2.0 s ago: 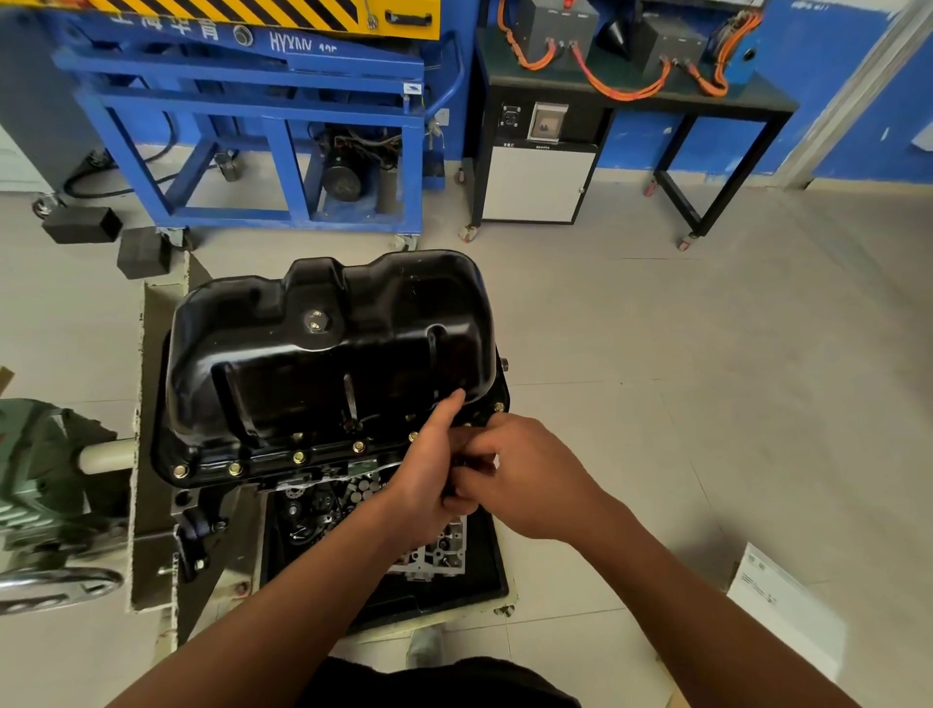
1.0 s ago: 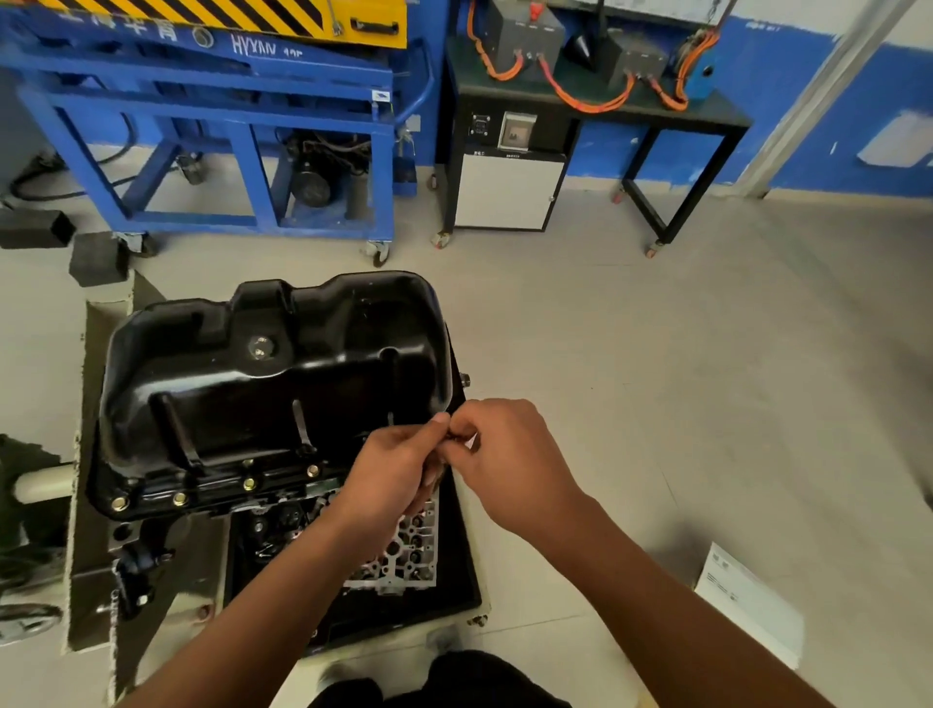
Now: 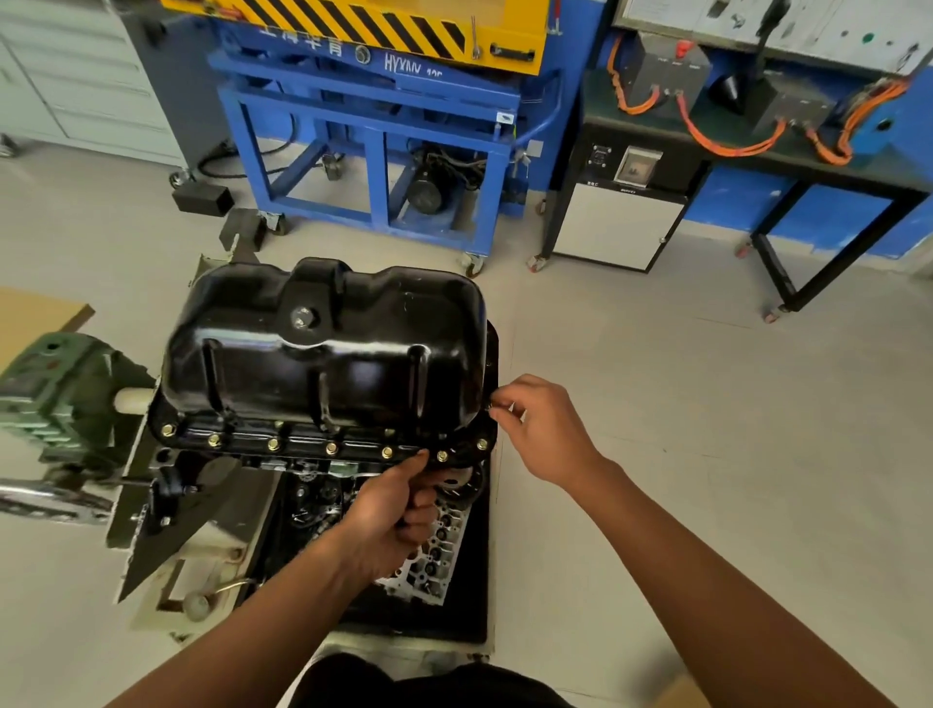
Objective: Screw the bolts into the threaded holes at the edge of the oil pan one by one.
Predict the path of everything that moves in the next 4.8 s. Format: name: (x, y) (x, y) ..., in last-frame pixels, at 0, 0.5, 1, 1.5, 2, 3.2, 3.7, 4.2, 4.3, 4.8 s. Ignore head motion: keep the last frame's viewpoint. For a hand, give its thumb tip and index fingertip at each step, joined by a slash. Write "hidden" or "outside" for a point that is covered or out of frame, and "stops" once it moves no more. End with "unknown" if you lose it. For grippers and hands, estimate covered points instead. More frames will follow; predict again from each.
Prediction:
handful of small bolts: hidden hidden hidden hidden hidden hidden hidden hidden (429, 520) (450, 487)
left hand: (425, 453)/(458, 478) (431, 455)/(445, 472) (433, 456)/(444, 472) (433, 454)/(445, 471) (432, 455)/(443, 473) (434, 453)/(445, 471) (433, 455)/(445, 474) (446, 441)/(480, 507) (443, 425)/(470, 508) (427, 390)/(507, 444)
right hand: (494, 409)/(489, 410) (486, 401)/(487, 408) (488, 402)/(493, 409) (492, 400)/(489, 409) (489, 405)/(482, 407) (487, 401)/(489, 407) (488, 401)/(492, 409) (479, 422)/(477, 418) (451, 470)/(446, 468) (433, 495)/(446, 495)

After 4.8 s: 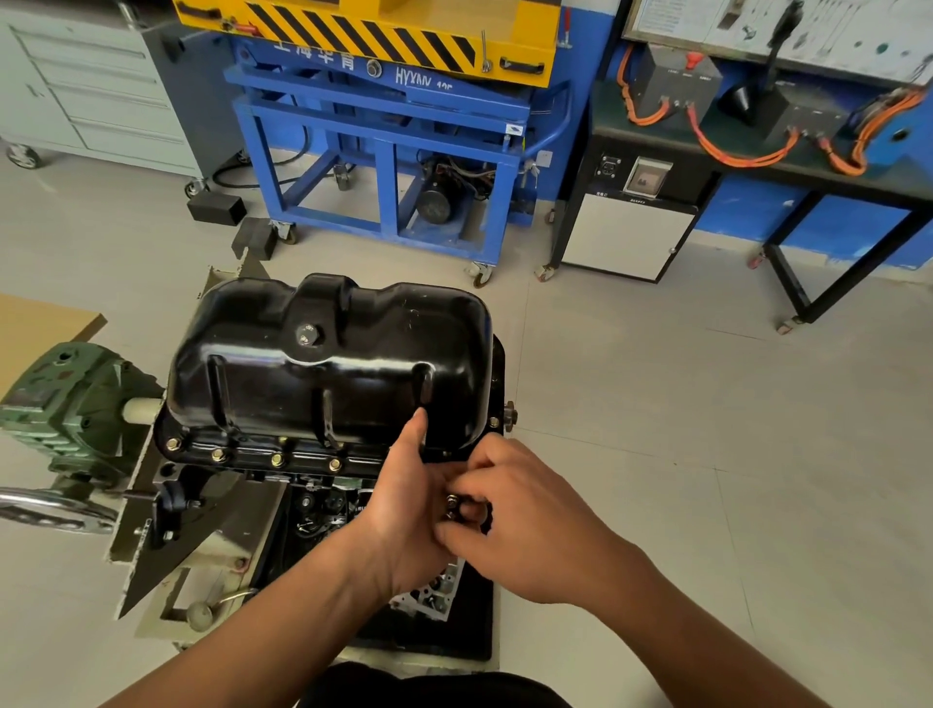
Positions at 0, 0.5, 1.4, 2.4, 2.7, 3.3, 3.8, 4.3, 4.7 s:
small brass-colored bolt: hidden hidden (476, 449) (495, 371) stops
left hand: (431, 409)/(512, 464) (446, 426)/(504, 472) (475, 430)/(486, 467) (416, 474)/(431, 494) stops
right hand: (435, 518)/(449, 518) (429, 521)/(437, 515) (476, 457)/(472, 444) (500, 378)/(493, 369) (502, 375)/(493, 368) (499, 376)/(490, 371) (491, 377)/(500, 377) (498, 378)/(489, 376) (492, 379)/(492, 372)

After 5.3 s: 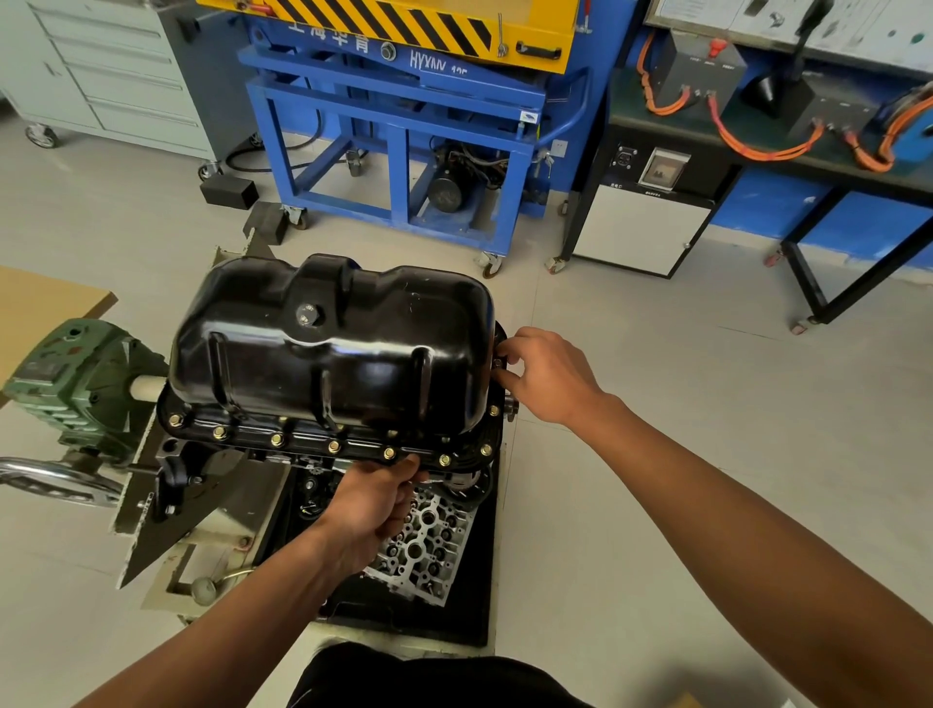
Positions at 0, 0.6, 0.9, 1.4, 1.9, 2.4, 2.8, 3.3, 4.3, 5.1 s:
left hand: (414, 458)/(423, 479) (414, 458)/(422, 479) (412, 458)/(422, 479) (412, 458)/(422, 479) (413, 457)/(423, 479) (413, 458)/(423, 480) (424, 500)/(411, 533) (273, 185)/(323, 226) (411, 155)/(452, 218) (455, 211)/(432, 237)
right hand: (494, 366)/(496, 361) (494, 367)/(491, 360) (498, 362)/(495, 364) (500, 361)/(498, 367) (499, 361)/(499, 368) (500, 361)/(506, 372) (504, 360)/(497, 368) (416, 218)/(405, 205) (346, 219)/(353, 219) (510, 286)/(510, 270)

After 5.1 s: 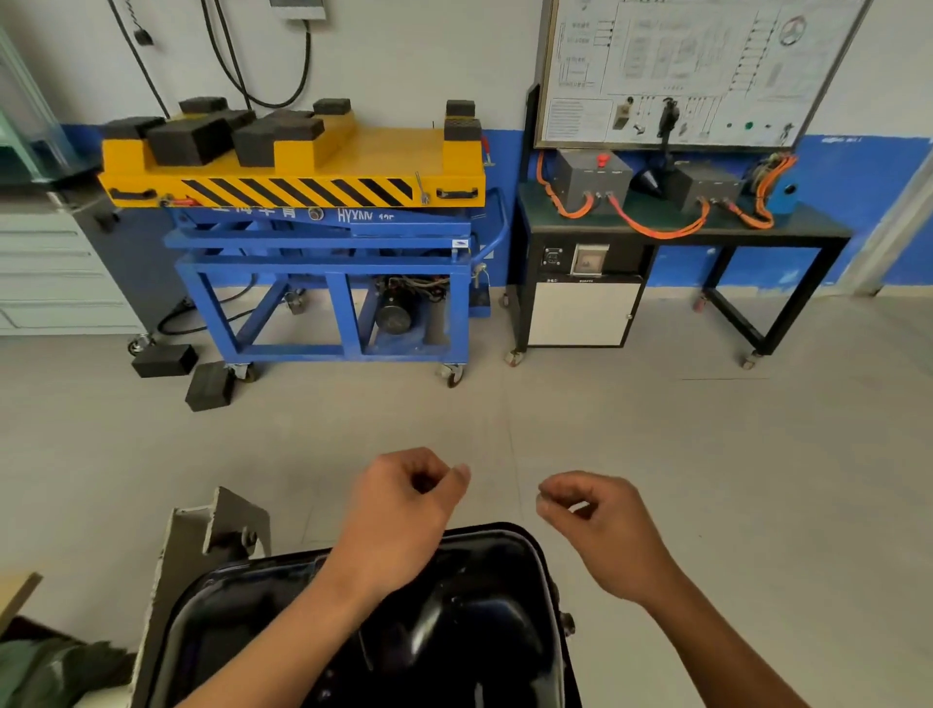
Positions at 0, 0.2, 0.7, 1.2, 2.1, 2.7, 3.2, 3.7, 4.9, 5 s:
small brass-colored bolt: (541, 493) (525, 526) (522, 538) (527, 540) stops
left hand: (466, 458)/(451, 503) (483, 476)/(465, 513) (470, 472)/(453, 511) (463, 478)/(444, 523) stops
right hand: (536, 504)/(533, 491) (522, 536)/(515, 527) (522, 547)/(511, 538) (523, 549)/(514, 537) (520, 540)/(526, 541) (525, 543)/(510, 541) (528, 542)/(518, 540) (522, 540)/(541, 553) stops

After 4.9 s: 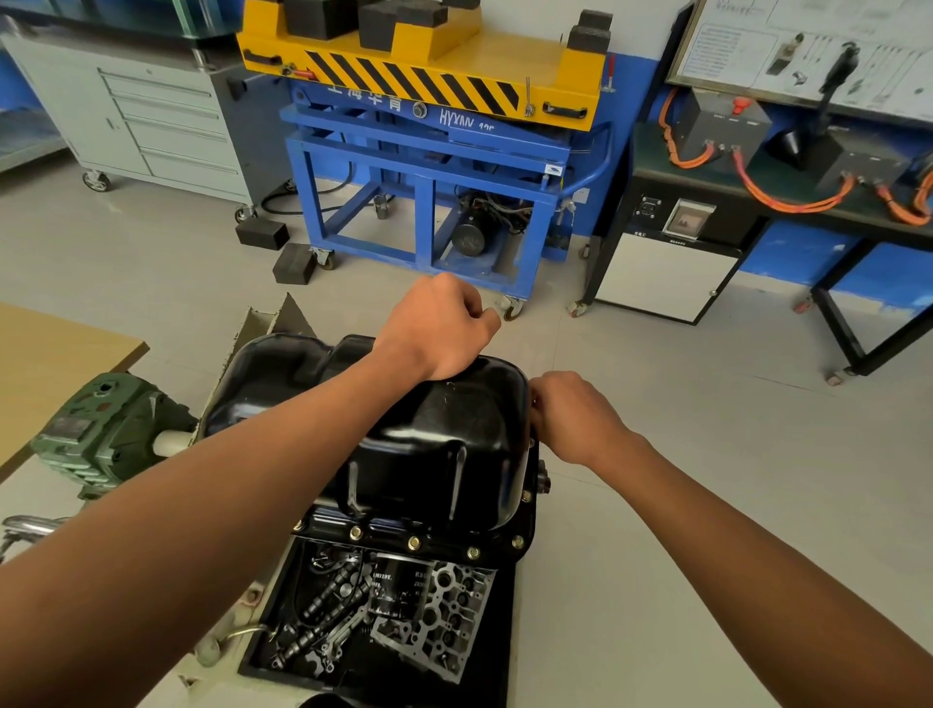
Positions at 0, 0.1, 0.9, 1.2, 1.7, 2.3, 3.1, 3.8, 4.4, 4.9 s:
left hand: (486, 310)/(457, 334) (486, 310)/(457, 334) (486, 310)/(457, 334) (487, 308)/(458, 335) (490, 308)/(459, 336) (488, 309)/(459, 336) (487, 309)/(458, 335) (487, 309)/(458, 335) (500, 293)/(471, 332) (437, 252)/(479, 303)
right hand: (528, 404)/(537, 419) (529, 401)/(536, 415) (524, 399)/(539, 408) (530, 407)/(534, 420) (533, 400)/(541, 418) (535, 402)/(538, 418) (525, 407)/(524, 405) (527, 401)/(534, 414) (523, 386)/(527, 393) (443, 324)/(435, 309)

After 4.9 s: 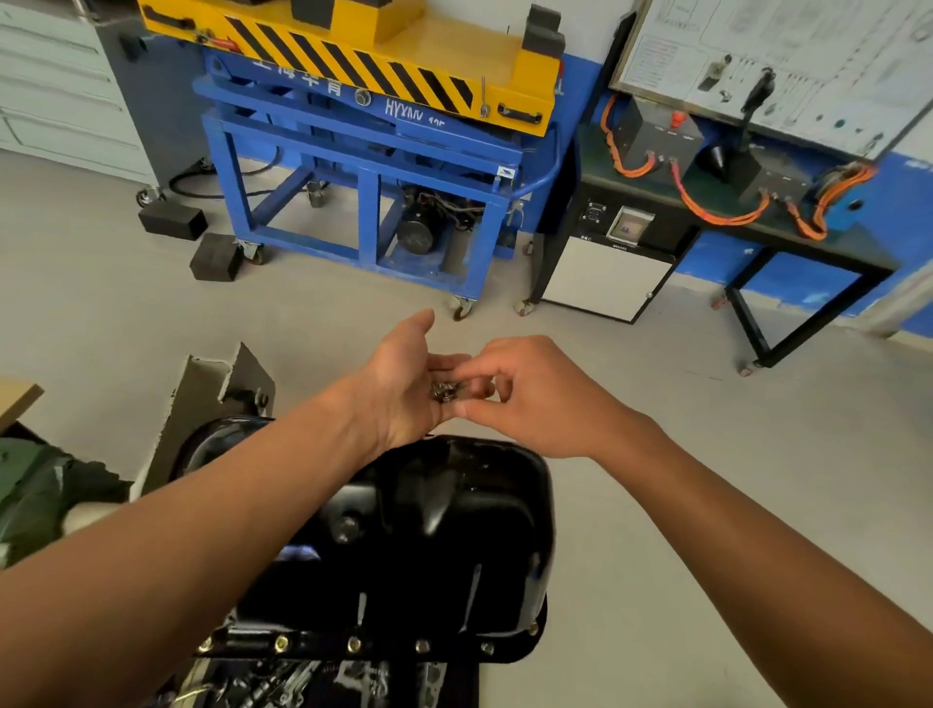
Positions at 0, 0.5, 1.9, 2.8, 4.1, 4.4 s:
small brass-colored bolt: hidden hidden (487, 425) (467, 443) (483, 442) (485, 443)
left hand: (436, 313)/(481, 367) (451, 308)/(477, 369) (408, 395)/(358, 426) (409, 393)/(359, 415) (409, 394)/(368, 420) (409, 394)/(370, 419)
right hand: (454, 406)/(442, 387) (443, 402)/(440, 394) (487, 431)/(481, 426) (481, 449)/(458, 445) (484, 440)/(481, 449) (485, 448)/(478, 452)

